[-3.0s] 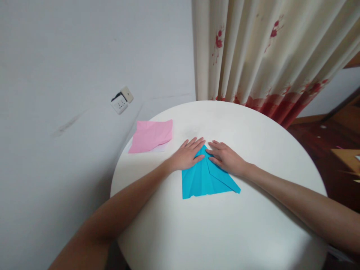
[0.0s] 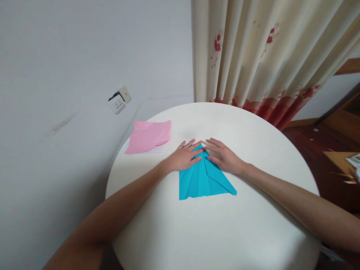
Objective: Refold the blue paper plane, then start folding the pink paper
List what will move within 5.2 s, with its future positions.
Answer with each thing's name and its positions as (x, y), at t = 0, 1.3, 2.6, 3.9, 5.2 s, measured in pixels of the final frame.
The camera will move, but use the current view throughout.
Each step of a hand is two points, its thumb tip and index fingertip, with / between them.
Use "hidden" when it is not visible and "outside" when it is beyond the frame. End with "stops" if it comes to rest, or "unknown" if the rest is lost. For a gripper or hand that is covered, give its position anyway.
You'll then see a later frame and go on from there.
left hand: (202, 159)/(206, 149) (204, 166)/(206, 148) (204, 166)/(210, 152) (202, 161)/(203, 145) (189, 150)/(187, 146)
right hand: (208, 159)/(203, 148) (215, 180)/(206, 145) (212, 169)/(208, 141) (206, 167)/(202, 151) (207, 167)/(200, 153)

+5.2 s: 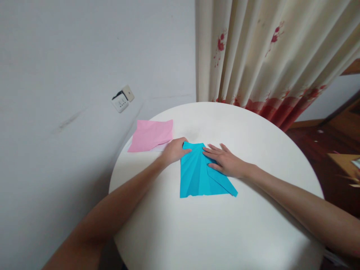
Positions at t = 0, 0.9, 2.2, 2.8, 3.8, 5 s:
left hand: (191, 149)/(188, 145) (202, 166)/(206, 157) (196, 164)/(207, 169) (199, 157)/(205, 149) stops

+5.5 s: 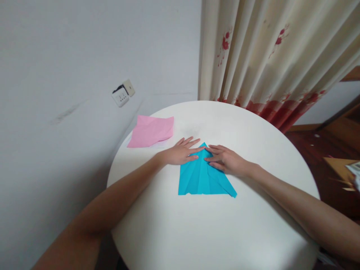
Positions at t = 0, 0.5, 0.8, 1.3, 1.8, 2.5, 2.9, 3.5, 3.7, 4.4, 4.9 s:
left hand: (198, 159)/(205, 148) (196, 159)/(203, 157) (198, 152)/(201, 150) (198, 145)/(201, 144) (202, 152)/(205, 147) (203, 157)/(208, 150) (204, 157)/(208, 151) (202, 154)/(208, 145) (203, 157)/(207, 144) (205, 163)/(208, 151) (205, 163)/(209, 149)

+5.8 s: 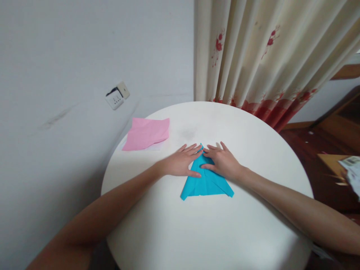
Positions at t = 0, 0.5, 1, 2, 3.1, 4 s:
blue paper plane: (205, 176) (205, 177) (205, 177) (212, 176) (217, 154) (211, 148)
left hand: (200, 176)/(205, 151) (196, 186)/(203, 154) (193, 195)/(201, 159) (198, 157)/(202, 150) (201, 161)/(208, 156) (202, 164)/(207, 150)
right hand: (201, 168)/(201, 157) (200, 166)/(201, 156) (200, 165)/(202, 157) (204, 167)/(200, 155) (211, 157)/(202, 150) (211, 150)/(211, 140)

